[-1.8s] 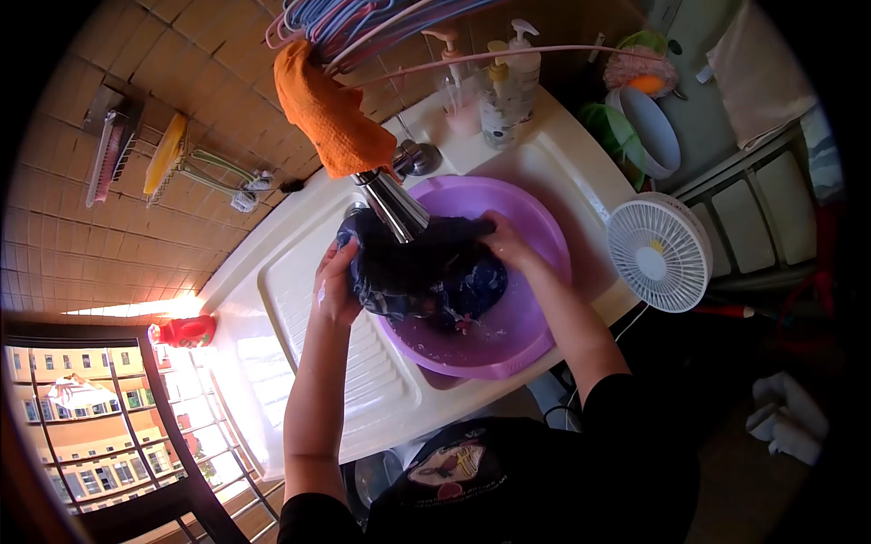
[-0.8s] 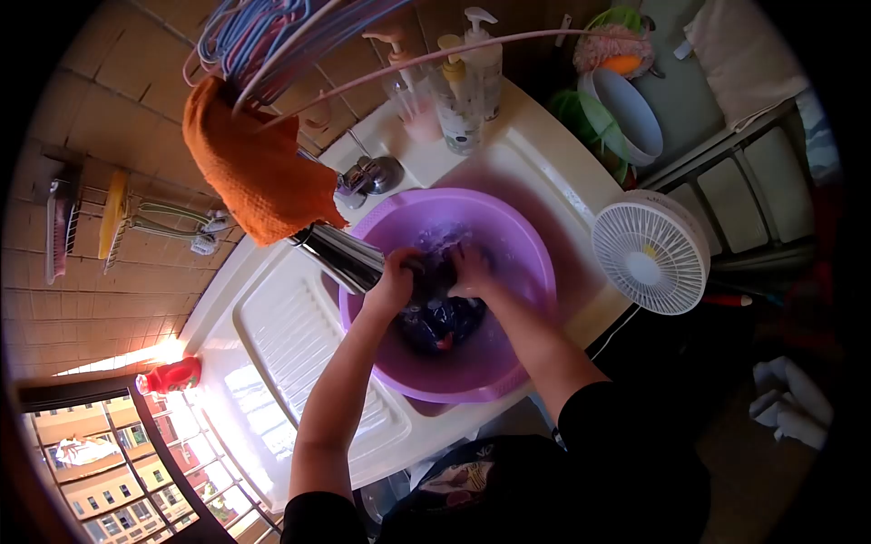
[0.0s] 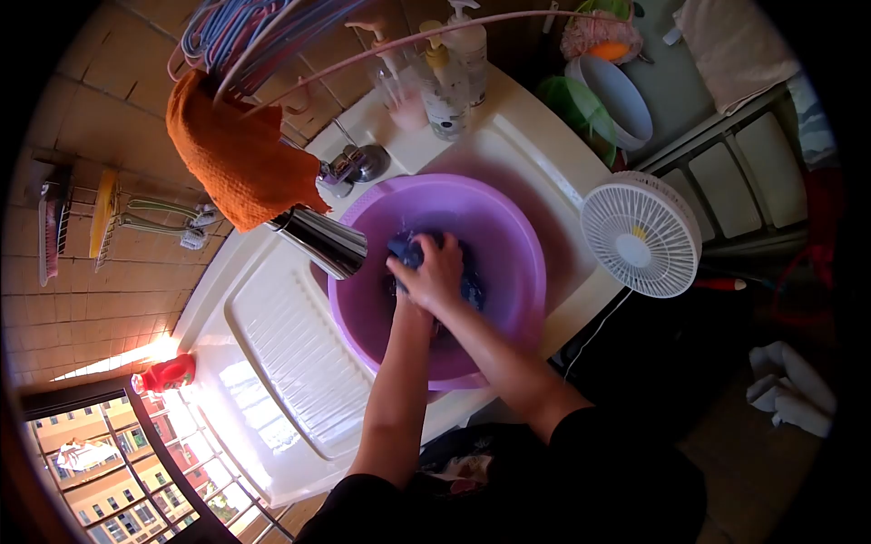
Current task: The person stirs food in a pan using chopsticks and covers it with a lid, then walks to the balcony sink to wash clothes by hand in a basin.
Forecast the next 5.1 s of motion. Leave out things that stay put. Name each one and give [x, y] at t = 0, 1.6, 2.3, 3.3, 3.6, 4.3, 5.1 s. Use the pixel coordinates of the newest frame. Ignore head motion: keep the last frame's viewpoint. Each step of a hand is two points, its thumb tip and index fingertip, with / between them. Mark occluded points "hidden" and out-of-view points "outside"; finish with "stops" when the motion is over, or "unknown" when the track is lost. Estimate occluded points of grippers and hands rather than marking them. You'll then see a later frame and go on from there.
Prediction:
dark blue-gray garment: [412, 252] [408, 245] [395, 302] [425, 280] [432, 275] [406, 281] [392, 316]
navy garment with red and white print: [460, 288] [460, 288] [460, 288] [433, 294] [438, 312] [401, 273] [401, 273]
left hand: [410, 246]/[436, 239] [386, 247]/[410, 246] [388, 252]/[410, 248] [422, 265]/[409, 242] [433, 307]/[419, 262] [404, 289]/[392, 277] [350, 295]/[400, 271]
right hand: [399, 269]/[416, 242] [403, 260]/[415, 259] [380, 310]/[399, 294] [433, 249]/[438, 233] [424, 264]/[424, 252] [437, 255]/[388, 259] [394, 353]/[377, 345]

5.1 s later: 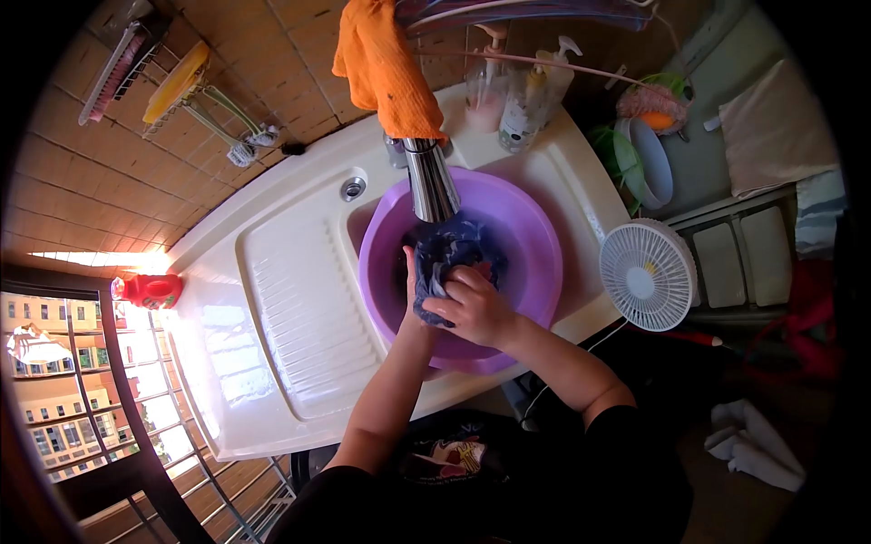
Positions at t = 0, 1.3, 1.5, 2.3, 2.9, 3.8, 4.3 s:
dark blue-gray garment: [440, 279] [442, 274] [433, 287] [465, 295] [242, 351] [244, 374] [244, 374]
navy garment with red and white print: [474, 245] [474, 245] [474, 245] [474, 245] [432, 279] [466, 261] [508, 247]
left hand: [405, 249]/[459, 241] [426, 284]/[414, 246] [412, 256]/[437, 250] [467, 303]/[467, 298] [220, 350]/[215, 349] [460, 324]/[445, 261] [459, 267]/[449, 243]
right hand: [438, 310]/[428, 297] [456, 277]/[459, 263] [432, 301]/[435, 289] [444, 280]/[435, 288] [452, 291]/[452, 269] [454, 279]/[469, 273] [517, 232]/[490, 230]

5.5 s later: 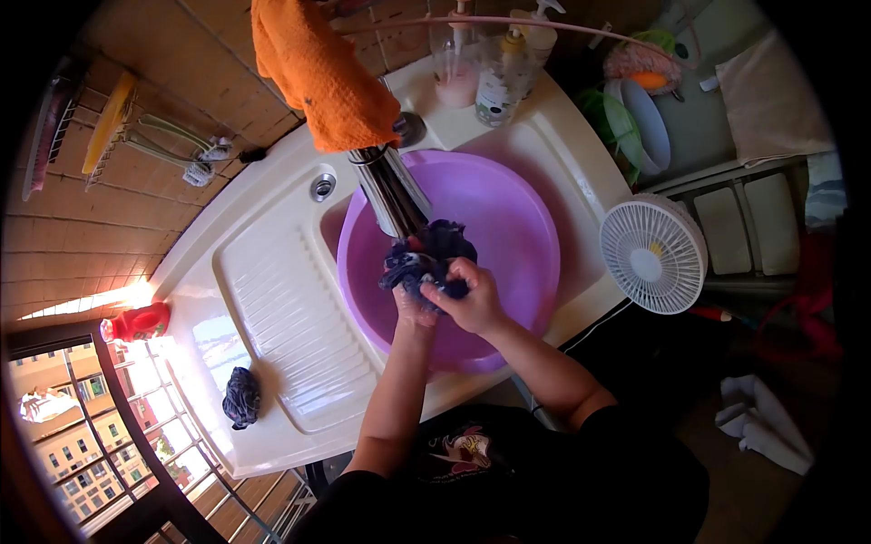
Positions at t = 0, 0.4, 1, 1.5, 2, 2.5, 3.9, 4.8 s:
navy garment with red and white print: [427, 261] [426, 260] [430, 270] [422, 272] [396, 267] [442, 287] [263, 339] [263, 339]
purple plastic basin: [448, 260] [448, 260] [448, 260] [448, 260] [448, 260] [448, 260] [447, 263] [422, 300]
left hand: [391, 256]/[418, 237] [439, 265]/[426, 238] [438, 287]/[431, 253] [379, 302]/[407, 269] [419, 254]/[395, 237] [462, 308]/[461, 290] [354, 285]/[336, 272] [292, 279]/[297, 271]
right hand: [426, 289]/[449, 285] [455, 244]/[445, 243] [452, 247]/[432, 249] [433, 290]/[445, 270] [464, 230]/[452, 249] [440, 267]/[421, 277] [539, 233]/[549, 229] [537, 251]/[537, 251]

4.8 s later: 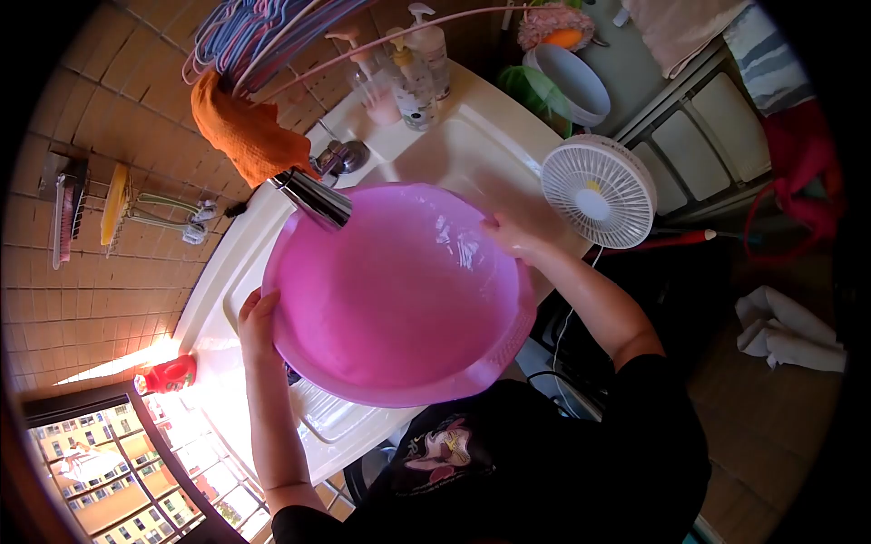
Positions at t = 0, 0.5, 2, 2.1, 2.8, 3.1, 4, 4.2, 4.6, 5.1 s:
dark blue-gray garment: [268, 421] [268, 421] [268, 421] [268, 421] [268, 421] [268, 421] [268, 421] [268, 421] [269, 414] [282, 405]
purple plastic basin: [396, 294] [369, 308] [334, 297] [326, 300] [361, 285] [410, 262] stops
left hand: [273, 291]/[278, 285] [247, 279]/[258, 271] [222, 168]/[246, 165] [215, 170]/[239, 167] [231, 236]/[251, 209] [314, 303]/[303, 282] [344, 324]/[316, 310] [321, 382]/[299, 371] [275, 432]/[244, 432] [283, 437]/[258, 429]
right hand: [481, 223]/[487, 224] [456, 261]/[452, 262] [402, 278]/[387, 279] [385, 289]/[371, 291] [447, 254]/[442, 255] [489, 206]/[494, 208] [318, 178]/[319, 155] [311, 176]/[327, 153] [371, 220]/[373, 219] [383, 243]/[386, 241]

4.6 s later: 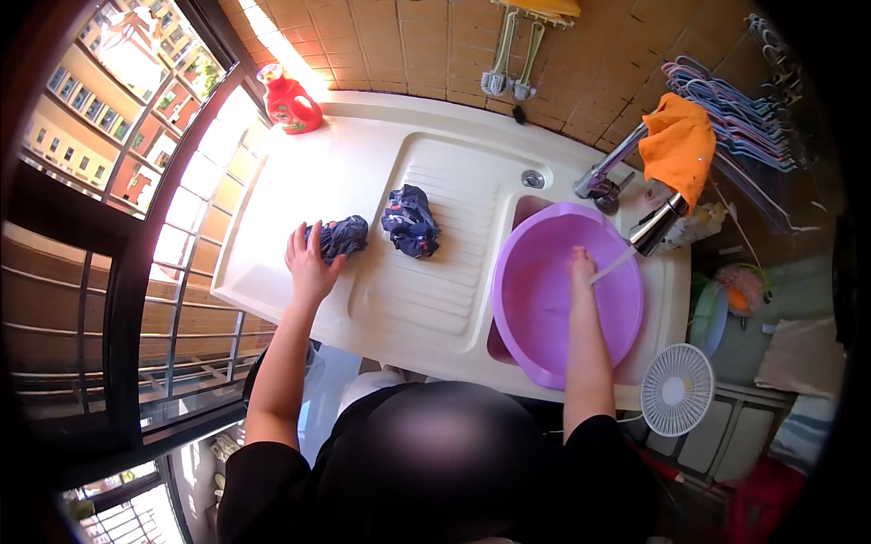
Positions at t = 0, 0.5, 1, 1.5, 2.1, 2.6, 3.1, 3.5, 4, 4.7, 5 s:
dark blue-gray garment: [338, 238] [344, 245] [398, 239] [544, 298] stops
left hand: [341, 258]/[321, 224] [336, 269]/[328, 237] [382, 275]/[388, 243] [524, 288]/[527, 252] [361, 287]/[361, 279] [361, 284]/[362, 282] [355, 286]/[356, 283] [352, 289]/[353, 287] [354, 290]/[354, 288] [313, 124]/[303, 116] [314, 89]/[310, 98]
right hand: [576, 245]/[573, 245] [584, 270]/[577, 269] [593, 240]/[588, 243] [591, 242]/[584, 247] [572, 264]/[582, 272] [579, 253]/[578, 267] [602, 240]/[590, 243] [592, 255]/[591, 259] [588, 265]/[585, 263] [582, 283]/[576, 283] [594, 287]/[587, 288]

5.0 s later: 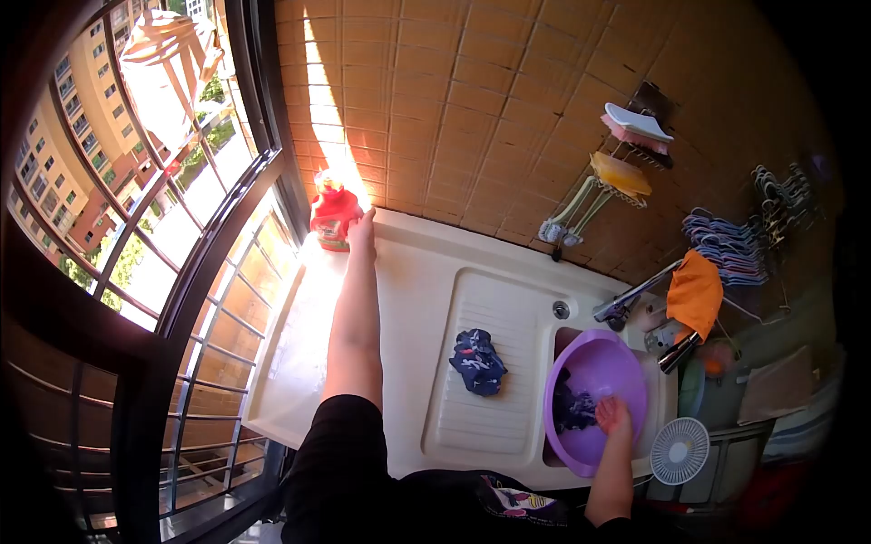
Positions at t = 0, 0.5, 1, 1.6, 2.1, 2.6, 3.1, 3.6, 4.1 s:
red detergent bottle: [335, 214] [335, 195] [342, 177] [343, 181] [343, 181] [343, 181] [343, 181] [342, 179] [409, 201]
left hand: [373, 210]/[359, 215] [361, 198]/[350, 200] [367, 181]/[362, 185] [339, 249]/[321, 239] [485, 266]/[471, 259] [309, 327]/[293, 312] [390, 252]/[366, 241] [371, 198]/[340, 186] [421, 214]/[393, 185]
right hand: [616, 394]/[609, 395] [612, 389]/[604, 394] [606, 387]/[599, 388] [613, 400]/[610, 402] [616, 407]/[610, 409] [611, 422]/[606, 423] [616, 417]/[609, 418] [613, 413]/[606, 416] [605, 423]/[600, 425]

